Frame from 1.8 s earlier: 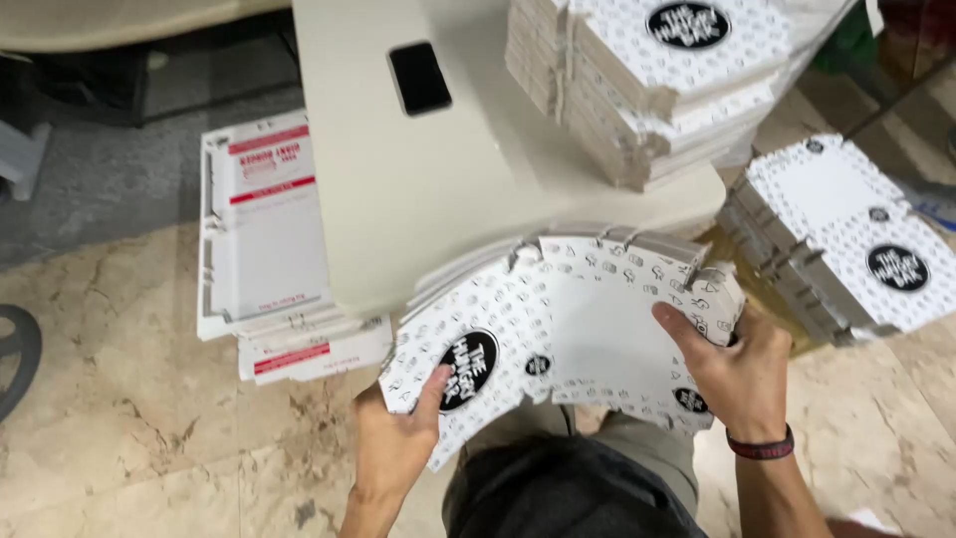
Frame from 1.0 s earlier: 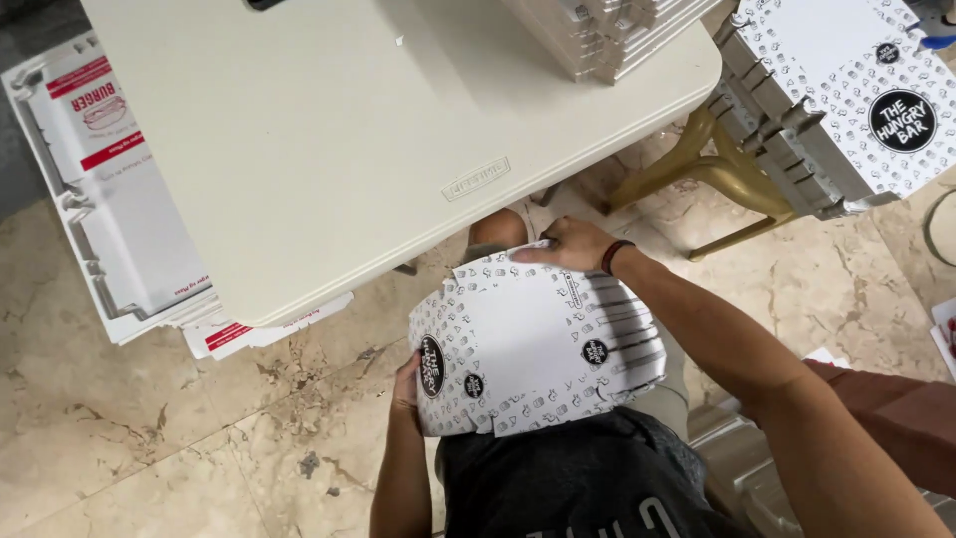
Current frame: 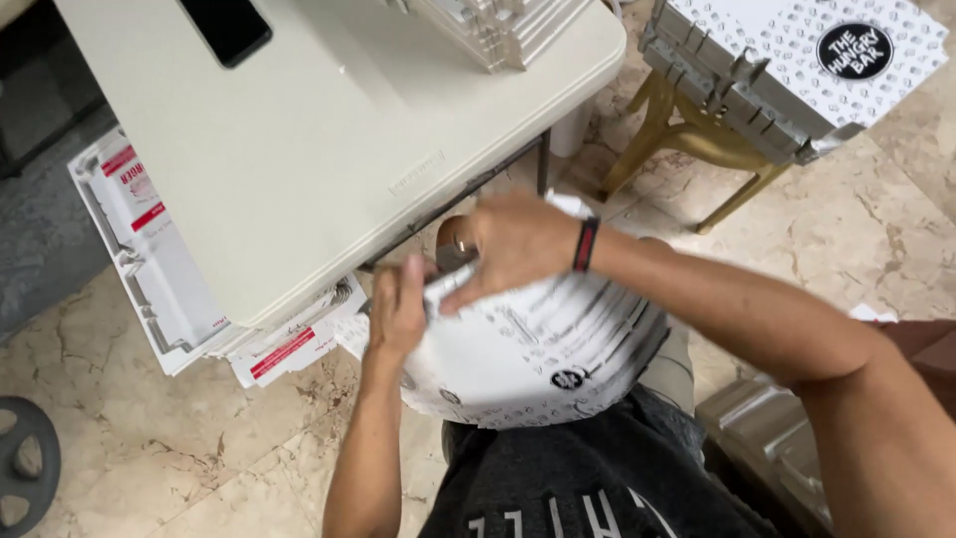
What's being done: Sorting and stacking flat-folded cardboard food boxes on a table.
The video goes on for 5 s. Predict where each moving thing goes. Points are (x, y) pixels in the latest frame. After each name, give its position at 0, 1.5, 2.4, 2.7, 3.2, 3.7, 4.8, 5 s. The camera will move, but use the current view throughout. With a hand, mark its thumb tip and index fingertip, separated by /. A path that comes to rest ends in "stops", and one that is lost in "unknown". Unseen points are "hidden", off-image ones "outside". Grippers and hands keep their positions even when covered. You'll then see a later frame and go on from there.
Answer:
bundle of flat white Hungry Bar boxes: (505, 336) (523, 344) stops
left hand: (430, 268)/(453, 286) (397, 294)/(423, 327) (384, 315)/(416, 334) (385, 314)/(416, 338) stops
right hand: (446, 315)/(492, 275) (592, 288)/(580, 282) (576, 261)/(544, 231) (578, 276)/(547, 260) (576, 282)/(544, 240) (567, 324)/(539, 282) stops

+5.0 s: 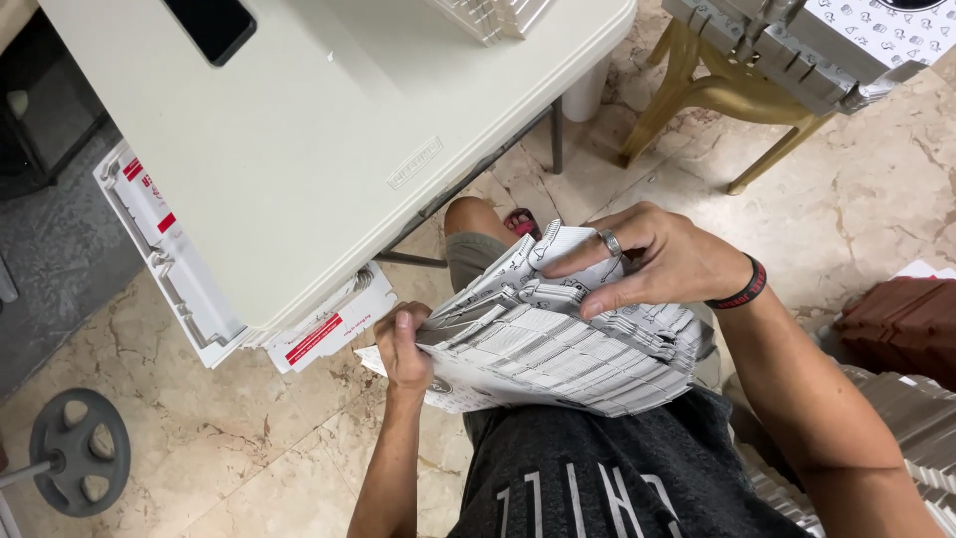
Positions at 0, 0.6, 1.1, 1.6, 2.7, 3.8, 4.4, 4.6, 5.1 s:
bundle of flat white Hungry Bar boxes: (538, 332) (541, 333) (533, 334) (525, 330) stops
right hand: (578, 318)/(547, 275) (588, 336)/(556, 285) (581, 336)/(547, 286) (582, 301)/(542, 281) (577, 340)/(542, 286) (572, 334)/(535, 277) (576, 327)/(538, 280) (556, 304)/(528, 288) (569, 340)/(533, 289)

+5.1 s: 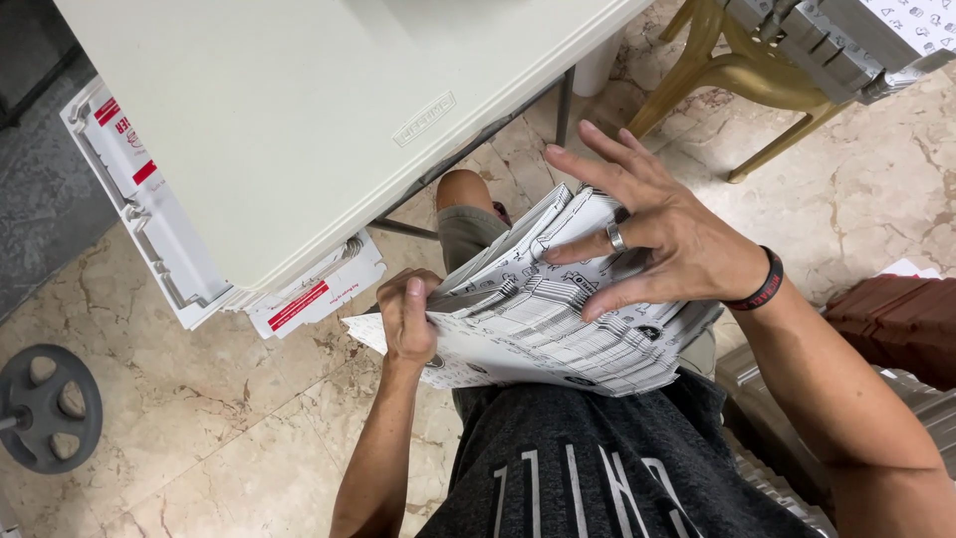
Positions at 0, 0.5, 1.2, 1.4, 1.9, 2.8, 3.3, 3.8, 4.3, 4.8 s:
right hand: (589, 318)/(554, 263) (577, 287)/(541, 261) (584, 314)/(553, 260) (561, 287)/(541, 279) (580, 327)/(548, 273) (568, 328)/(545, 274) (562, 295)/(539, 256) (558, 331)/(537, 288) (563, 319)/(533, 282) (548, 301)/(519, 285)

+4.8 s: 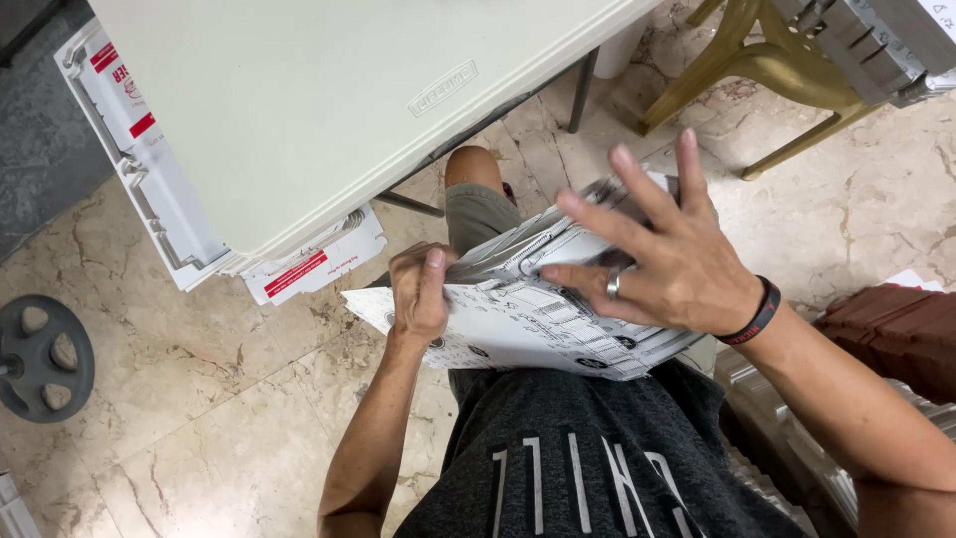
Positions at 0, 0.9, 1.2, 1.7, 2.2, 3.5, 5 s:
right hand: (560, 284)/(533, 266) (568, 310)/(545, 260) (568, 314)/(544, 271) (567, 316)/(544, 275) (567, 311)/(545, 274) (566, 302)/(543, 271) (533, 282)/(542, 278)

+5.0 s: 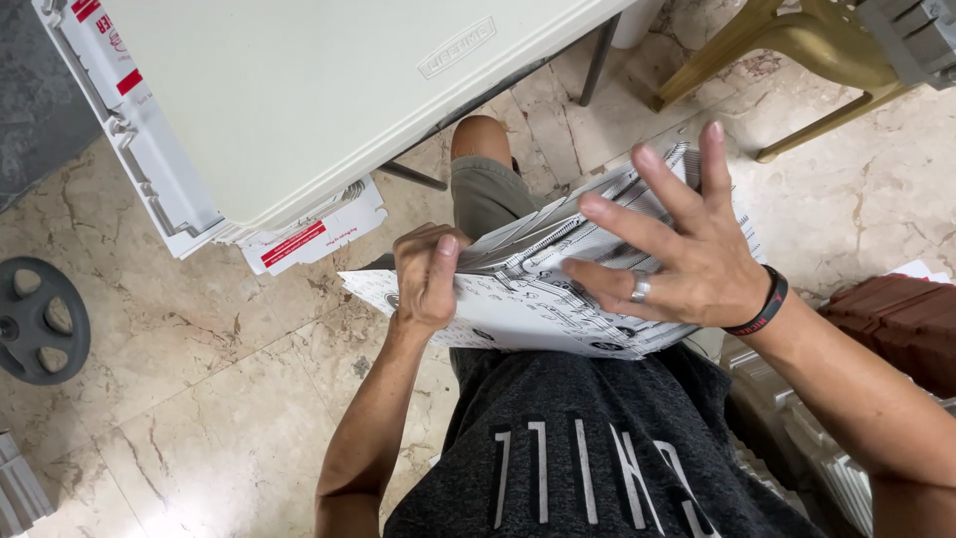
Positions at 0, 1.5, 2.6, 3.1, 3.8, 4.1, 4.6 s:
bundle of flat white Hungry Bar boxes: (553, 275) (556, 244) hidden hidden (331, 57) stops
left hand: (442, 245)/(461, 287) (423, 282)/(398, 261) unknown
right hand: (549, 267)/(562, 264) (702, 207)/(751, 132) outside outside outside outside outside

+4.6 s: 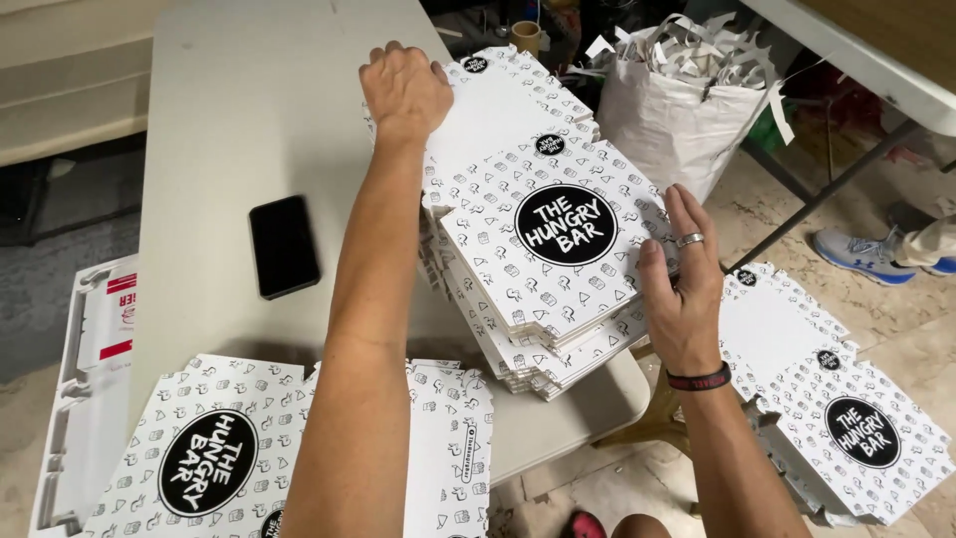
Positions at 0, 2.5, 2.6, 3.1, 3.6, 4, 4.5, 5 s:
left hand: (436, 61)/(418, 76) outside outside outside outside outside outside outside

